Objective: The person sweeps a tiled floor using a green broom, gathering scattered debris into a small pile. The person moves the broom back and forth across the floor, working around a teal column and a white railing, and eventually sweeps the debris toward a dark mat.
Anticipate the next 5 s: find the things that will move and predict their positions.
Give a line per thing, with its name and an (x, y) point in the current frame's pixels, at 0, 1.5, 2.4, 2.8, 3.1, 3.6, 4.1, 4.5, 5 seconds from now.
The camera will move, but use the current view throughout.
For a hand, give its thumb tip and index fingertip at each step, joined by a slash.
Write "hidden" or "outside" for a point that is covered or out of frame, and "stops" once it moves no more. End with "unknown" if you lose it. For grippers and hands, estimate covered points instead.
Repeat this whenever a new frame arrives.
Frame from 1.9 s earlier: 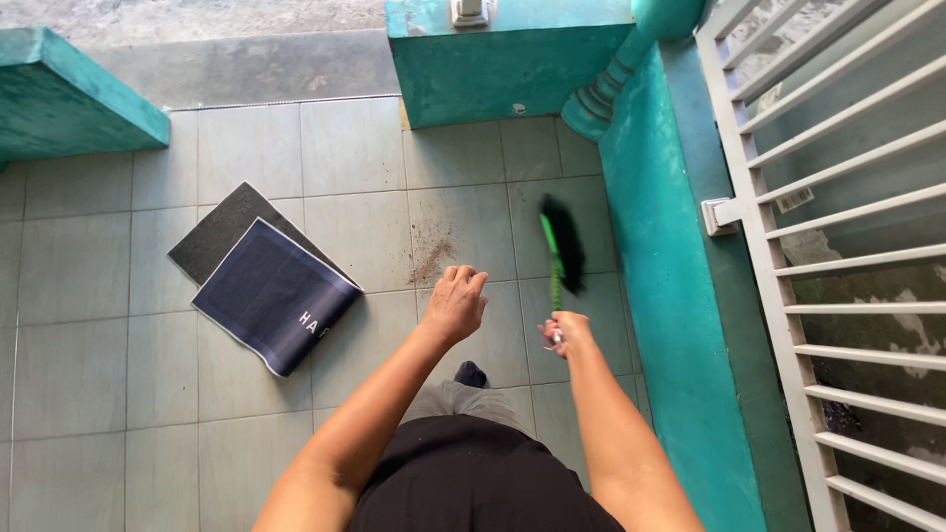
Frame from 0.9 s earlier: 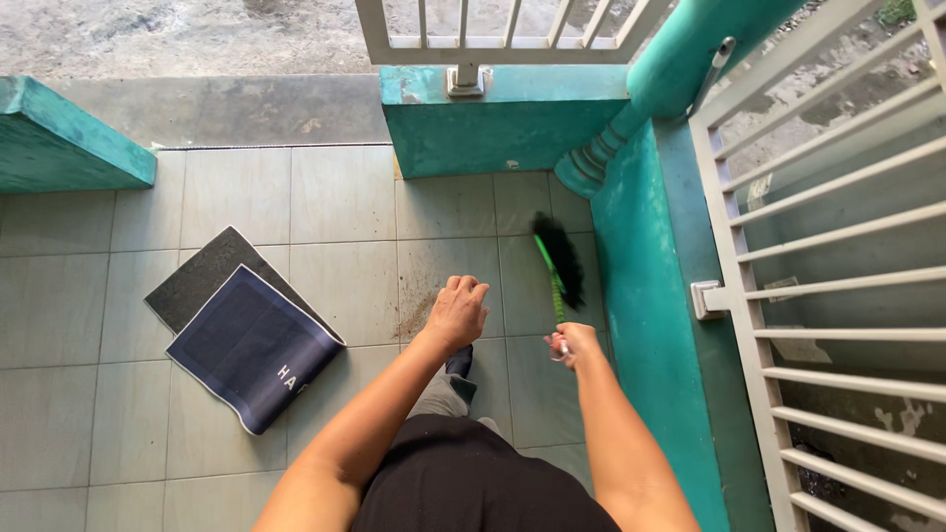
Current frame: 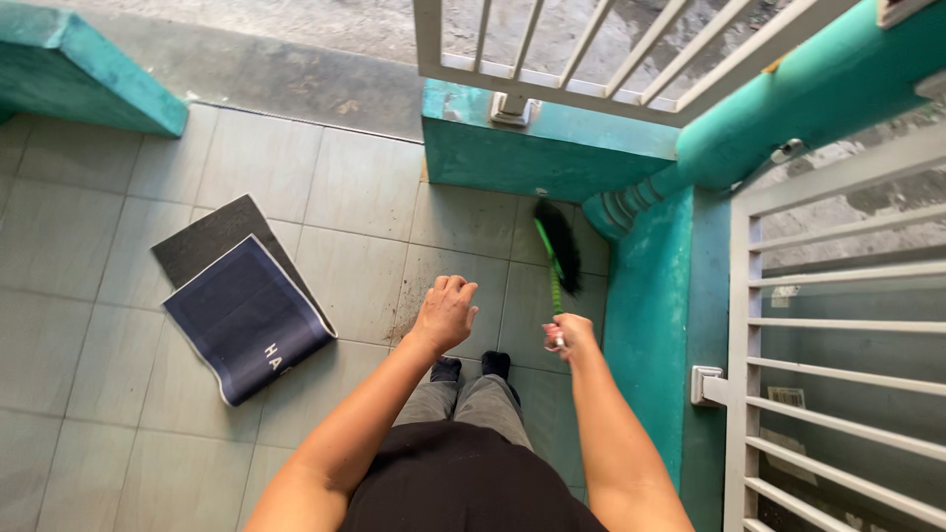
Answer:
green broom with black bristles: (556, 266) (447, 229) (424, 232) (452, 303) (414, 279) (396, 408) (442, 449) (407, 351) (470, 394)
left hand: (474, 311)/(474, 287) (446, 313)/(430, 293) (424, 353)/(404, 339) (425, 392)/(403, 379) (440, 432)/(416, 419) (459, 498)/(427, 492) (450, 512)/(417, 513) (466, 480)/(433, 481) (465, 415)/(432, 411)
right hand: (554, 315)/(550, 319) (508, 283)/(507, 282) (486, 274)/(489, 284) (466, 306)/(469, 308) (492, 327)/(498, 330) (493, 413)/(486, 417) (476, 395)/(481, 403) (480, 364)/(486, 363) (495, 356)/(496, 359)

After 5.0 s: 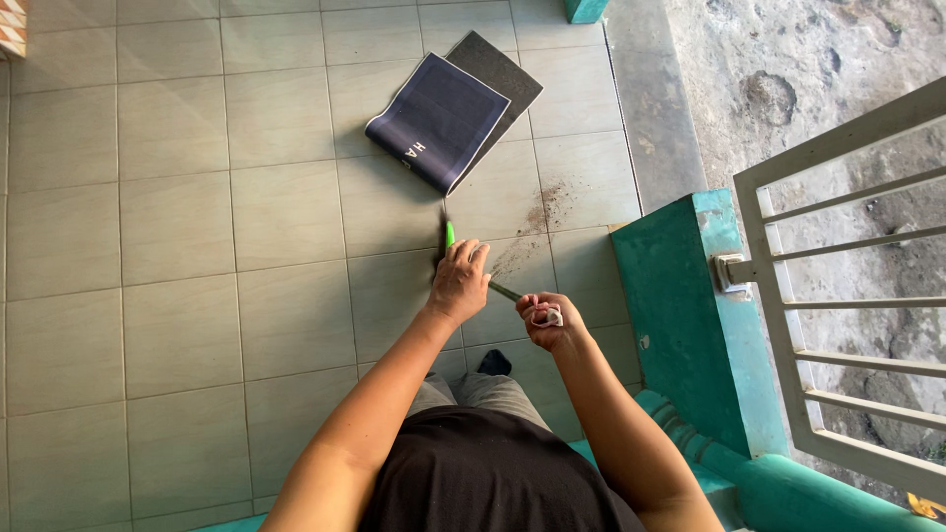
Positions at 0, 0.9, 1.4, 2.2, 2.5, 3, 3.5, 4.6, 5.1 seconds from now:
green broom with black bristles: (494, 285) (552, 249) (584, 231) (572, 251) (607, 222) (653, 161) (672, 201) (737, 184) (642, 262)
left hand: (488, 276)/(484, 245) (542, 278)/(541, 247) (532, 281)/(530, 253) (570, 264)/(573, 236) (564, 246)/(569, 217) (605, 198)/(619, 173) (659, 197)/(678, 174) (750, 166)/(767, 140) (733, 165)/(750, 138)
right hand: (534, 297)/(535, 297) (591, 291)/(591, 295) (599, 276)/(596, 276) (624, 271)/(618, 272) (622, 268)/(616, 268) (678, 207)/(668, 202) (743, 198)/(719, 203) (816, 167)/(838, 160) (779, 168)/(808, 158)

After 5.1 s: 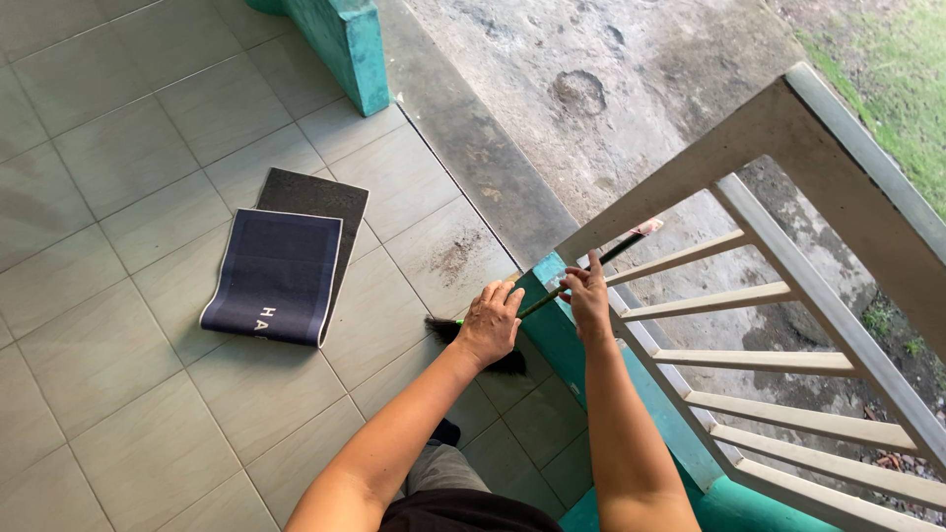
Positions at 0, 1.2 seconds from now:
left hand: (516, 323)/(518, 289) (135, 368)/(125, 335)
right hand: (570, 277)/(592, 251) (225, 341)/(229, 318)

